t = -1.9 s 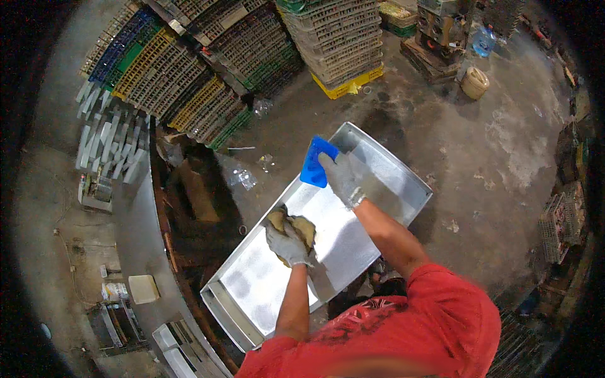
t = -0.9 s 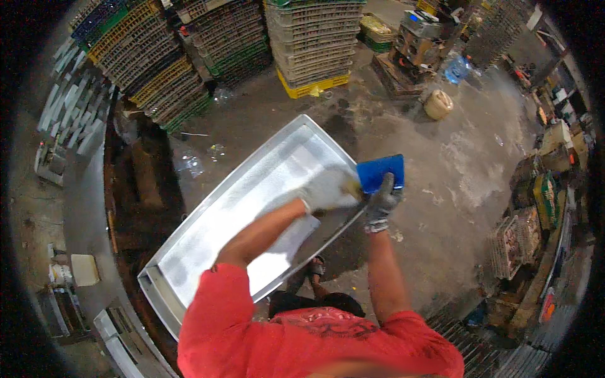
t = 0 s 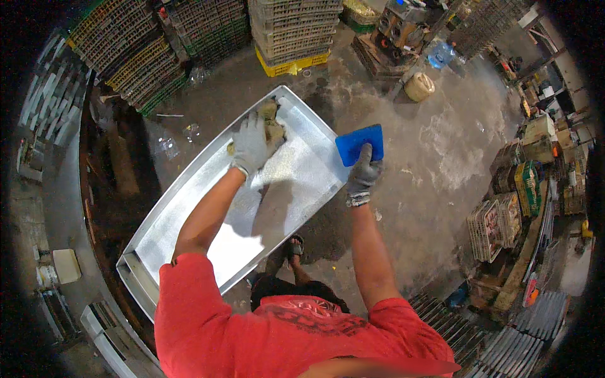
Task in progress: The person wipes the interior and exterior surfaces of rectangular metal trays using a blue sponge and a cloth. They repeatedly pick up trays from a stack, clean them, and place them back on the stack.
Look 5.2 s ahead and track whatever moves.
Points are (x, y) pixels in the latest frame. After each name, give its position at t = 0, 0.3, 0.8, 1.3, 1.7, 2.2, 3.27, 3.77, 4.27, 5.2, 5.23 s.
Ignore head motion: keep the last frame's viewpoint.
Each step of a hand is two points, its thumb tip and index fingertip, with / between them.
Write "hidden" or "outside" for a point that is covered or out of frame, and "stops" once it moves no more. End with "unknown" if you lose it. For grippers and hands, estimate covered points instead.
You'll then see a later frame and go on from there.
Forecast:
blue plastic scraper: (360, 145) (356, 146) (362, 141) (332, 176) (339, 165) (348, 152) (275, 152) (149, 251) (190, 248) (183, 276) (182, 277)
olive and blue cloth: (263, 130) (291, 128) (317, 192) (173, 318) (131, 273) (198, 275) (173, 288) (160, 257) stops
rectangular metal tray: (236, 194) (243, 188) (236, 197) (209, 245) (205, 253) (226, 222) (217, 230) (156, 280) (177, 271) (115, 287) (115, 285)
left hand: (277, 132)/(264, 114) (303, 113)/(296, 110) (317, 192)/(320, 186) (188, 306)/(187, 297) (142, 265)/(133, 247) (230, 277)/(233, 266) (196, 270)/(189, 271) (154, 285)/(159, 280) (148, 272)/(133, 256) (83, 284)/(68, 271) (83, 283)/(69, 270)
right hand: (368, 143)/(364, 143) (361, 146)/(356, 148) (366, 141)/(367, 143) (322, 165)/(327, 164) (192, 289)/(195, 286) (346, 161)/(351, 155) (271, 149)/(273, 149) (143, 247)/(149, 240) (190, 242)/(190, 240) (137, 284)/(138, 280) (134, 285)/(134, 281)

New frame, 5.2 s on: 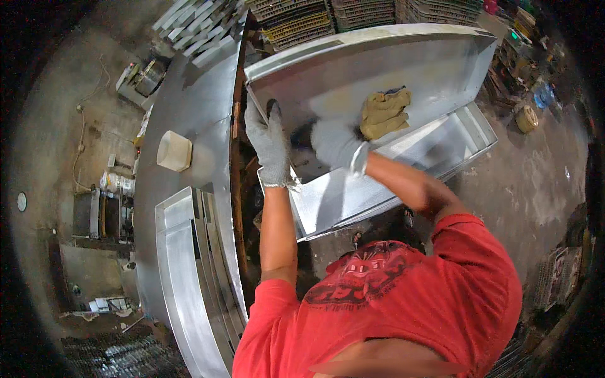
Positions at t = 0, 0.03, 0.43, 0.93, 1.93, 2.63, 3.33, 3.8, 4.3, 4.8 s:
blue plastic scraper: (362, 170) (361, 171) (353, 181) (389, 174) stops
olive and blue cloth: (386, 113) (386, 113) (386, 113) (434, 153) (301, 138) (338, 207) (420, 70) (490, 105) (437, 138) (360, 176)
rectangular metal tray: (369, 99) (371, 97) (385, 90) (393, 88) (404, 101) (396, 100) (387, 107) (378, 114) (379, 103) (376, 126)
left hand: (274, 109)/(257, 93) (275, 109)/(260, 93) (259, 115)/(244, 102) (260, 118)/(254, 103) (266, 124)/(268, 111) (261, 122)/(265, 112) (260, 158)/(235, 135) (236, 170)/(211, 153) (240, 132)/(231, 120) (276, 153)/(252, 124)
right hand: (317, 155)/(319, 153) (314, 154)/(314, 152) (353, 182)/(355, 176) (418, 141)/(421, 142) (295, 157)/(289, 140) (320, 189)/(314, 175) (386, 73)/(388, 71) (481, 86)/(485, 86) (425, 143)/(424, 132) (336, 168)/(338, 169)

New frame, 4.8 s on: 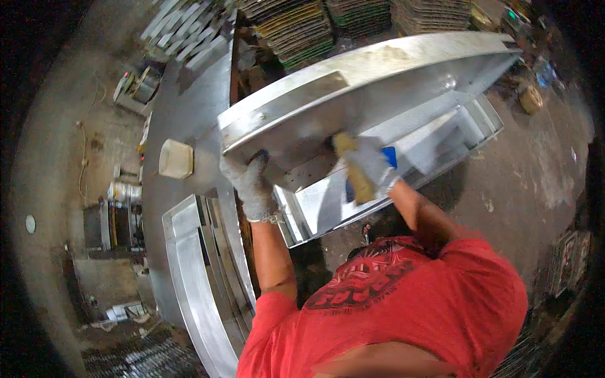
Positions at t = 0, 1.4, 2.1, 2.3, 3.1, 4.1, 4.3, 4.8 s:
blue plastic scraper: (388, 158) (388, 158) (388, 158) (388, 158) (388, 158) (388, 158) (388, 158) (370, 169)
olive and blue cloth: (354, 170) (373, 183) (256, 289) (251, 221) (231, 228) (289, 225) (304, 225) (317, 206)
rectangular metal tray: (364, 118) (264, 165) (195, 324) (203, 305) (197, 335) (207, 304) (204, 301) (191, 291)
left hand: (265, 154)/(239, 126) (248, 275)/(233, 264) outside outside (252, 376)/outside (237, 372)/(233, 376) (232, 359)/(238, 364) (235, 253)/(226, 247)
right hand: (333, 161)/(335, 162) (355, 159)/(345, 170) (223, 298)/(227, 298) (221, 241)/(217, 235) (210, 238)/(206, 225) (257, 223)/(258, 213) (272, 218)/(275, 210) (370, 175)/(363, 163)

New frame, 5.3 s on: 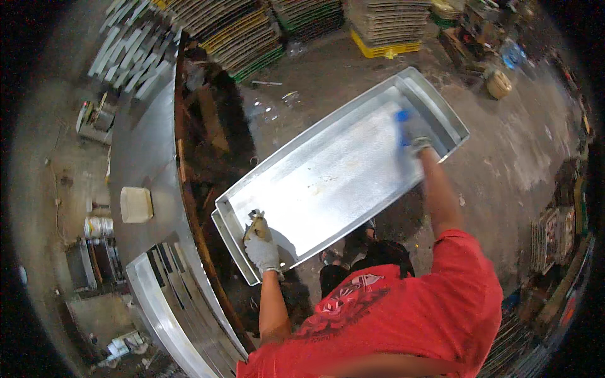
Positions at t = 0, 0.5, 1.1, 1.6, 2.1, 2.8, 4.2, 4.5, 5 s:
blue plastic scraper: (404, 128) (268, 255) (284, 244) (247, 197) (263, 196) (255, 207) (441, 146) (441, 146) (430, 122)
olive and blue cloth: (257, 232) (213, 243) (217, 264) (226, 306) (219, 288) (225, 306) (334, 140) (390, 102) (389, 173)
rectangular metal tray: (333, 175) (333, 175) (333, 175) (333, 175) (333, 175) (333, 175) (356, 159) (351, 165) (340, 167)
left hand: (264, 233)/(255, 226) (213, 251)/(210, 241) (207, 280)/(212, 266) (219, 319)/(218, 301) (212, 300)/(213, 281) (212, 313)/(213, 299) (349, 133)/(340, 134) (403, 98)/(396, 93) (408, 181)/(411, 173)
right hand: (395, 121)/(396, 124) (274, 244)/(278, 236) (285, 233)/(293, 227) (239, 197)/(247, 192) (254, 203)/(259, 203) (242, 213)/(248, 207) (441, 141)/(443, 140) (445, 141)/(446, 142) (429, 123)/(431, 124)

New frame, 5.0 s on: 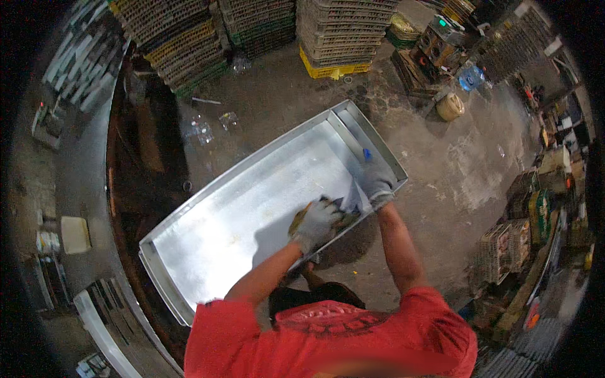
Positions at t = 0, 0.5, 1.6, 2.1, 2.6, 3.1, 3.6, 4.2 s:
blue plastic scraper: (367, 156) (312, 133) (384, 182) (376, 161) (253, 254) (272, 213) (167, 255) (348, 178)
olive and blue cloth: (314, 217) (252, 202) (344, 171) (278, 242) (186, 248) (186, 248) (186, 248) (196, 251)
rectangular metal tray: (260, 208) (260, 208) (276, 196) (263, 207) (254, 231) (230, 235) (171, 205) (171, 219)
left hand: (335, 225)/(339, 216) (266, 209)/(248, 198) (359, 170)/(354, 167) (294, 250)/(295, 246) (172, 245)/(163, 235) (155, 270)/(153, 259) (104, 294)/(99, 280) (117, 300)/(92, 281)
right hand: (363, 160)/(366, 160) (323, 121)/(324, 123) (396, 182)/(393, 178) (373, 168)/(379, 165) (245, 257)/(255, 253) (267, 215)/(266, 219) (172, 248)/(176, 233) (187, 261)/(199, 239)

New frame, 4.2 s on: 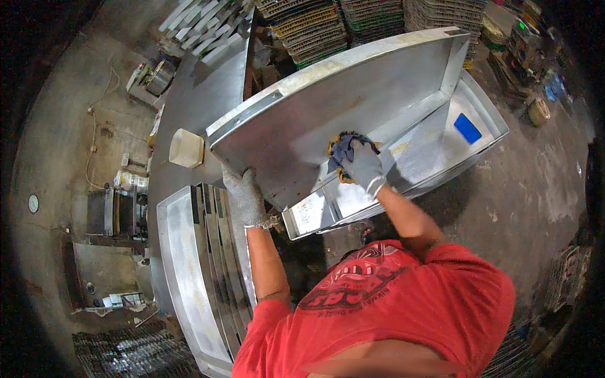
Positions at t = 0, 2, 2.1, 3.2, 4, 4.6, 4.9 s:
olive and blue cloth: (348, 154) (416, 113) (416, 114) (412, 122) (399, 126) (395, 124) (302, 168)
rectangular metal tray: (336, 118) (310, 130) (310, 130) (297, 144) (292, 144) (289, 142) (279, 134)
left hand: (251, 172)/(229, 149) (175, 200)/(159, 183) (176, 199)/(159, 182) (168, 218)/(156, 201) (166, 207)/(152, 196) (172, 204)/(158, 190) (175, 192)/(158, 174)
right hand: (338, 159)/(352, 145) (411, 109)/(413, 108) (411, 107)/(415, 105) (410, 117)/(414, 120) (397, 123)/(407, 122) (390, 125)/(392, 121) (304, 180)/(304, 166)

